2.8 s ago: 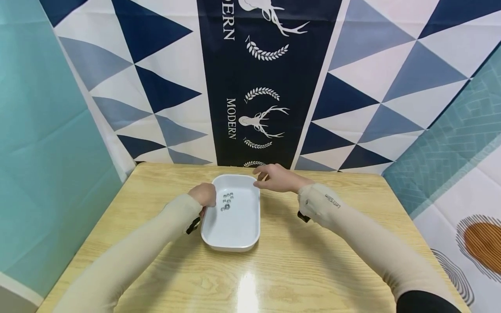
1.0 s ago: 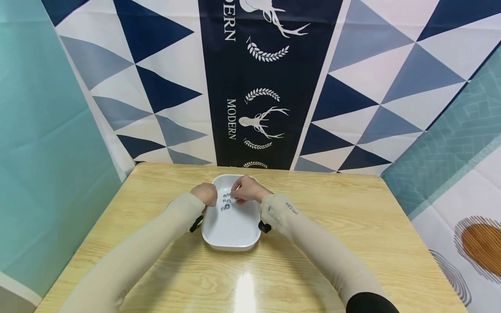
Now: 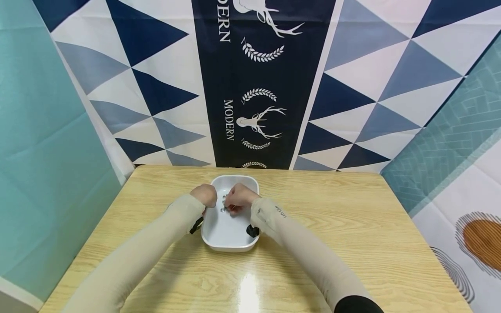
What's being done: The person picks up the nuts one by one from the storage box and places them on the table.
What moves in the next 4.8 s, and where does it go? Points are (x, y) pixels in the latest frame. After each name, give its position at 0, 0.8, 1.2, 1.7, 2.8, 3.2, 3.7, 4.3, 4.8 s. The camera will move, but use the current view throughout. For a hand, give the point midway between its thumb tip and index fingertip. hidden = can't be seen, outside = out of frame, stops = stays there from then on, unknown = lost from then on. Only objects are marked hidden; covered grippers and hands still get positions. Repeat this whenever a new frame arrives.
large metal nut: hidden hidden hidden hidden (229, 203) (237, 192) (258, 179) (286, 177) (304, 185)
right hand: (234, 206) (233, 209) (234, 211) (237, 214) (240, 204) (249, 193) (268, 179) (298, 178) (316, 187)

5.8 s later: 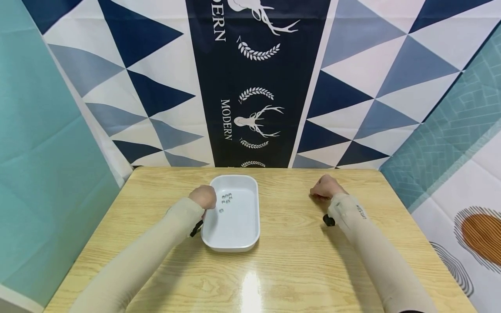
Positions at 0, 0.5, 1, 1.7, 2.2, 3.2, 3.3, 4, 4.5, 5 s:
right hand: (323, 196) (323, 195) (323, 195) (319, 180) (308, 173) (281, 164) (278, 163) (262, 166) (253, 172) (243, 180)

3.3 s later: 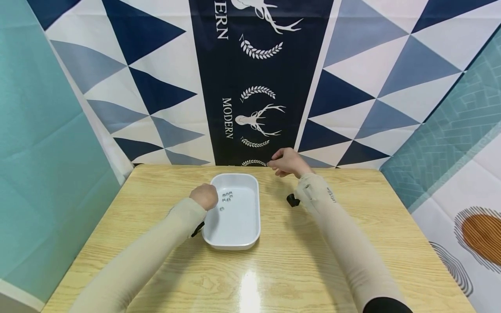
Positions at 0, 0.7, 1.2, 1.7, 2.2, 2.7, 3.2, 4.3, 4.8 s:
right hand: (279, 163) (263, 165) (254, 171) (244, 179) (239, 187) (237, 194) (237, 197) stops

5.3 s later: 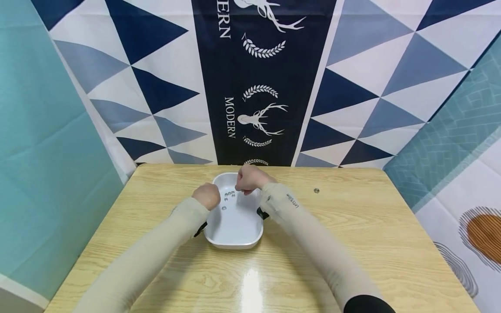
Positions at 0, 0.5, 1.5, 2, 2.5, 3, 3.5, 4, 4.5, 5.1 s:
small metal nut: (236, 190) (256, 179) (296, 188) (310, 192) (321, 192) stops
right hand: (247, 188) (265, 178) (308, 187) (324, 191) (332, 192) (335, 192) (333, 193) (333, 184) (329, 171) (307, 168)

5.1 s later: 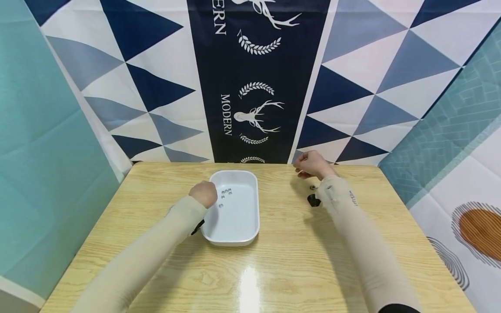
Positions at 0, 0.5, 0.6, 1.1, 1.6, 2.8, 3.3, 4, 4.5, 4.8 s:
right hand: (303, 165) (284, 168) (280, 168) (268, 170) (251, 176) (231, 199) (229, 207) (231, 208) (230, 206) (233, 203)

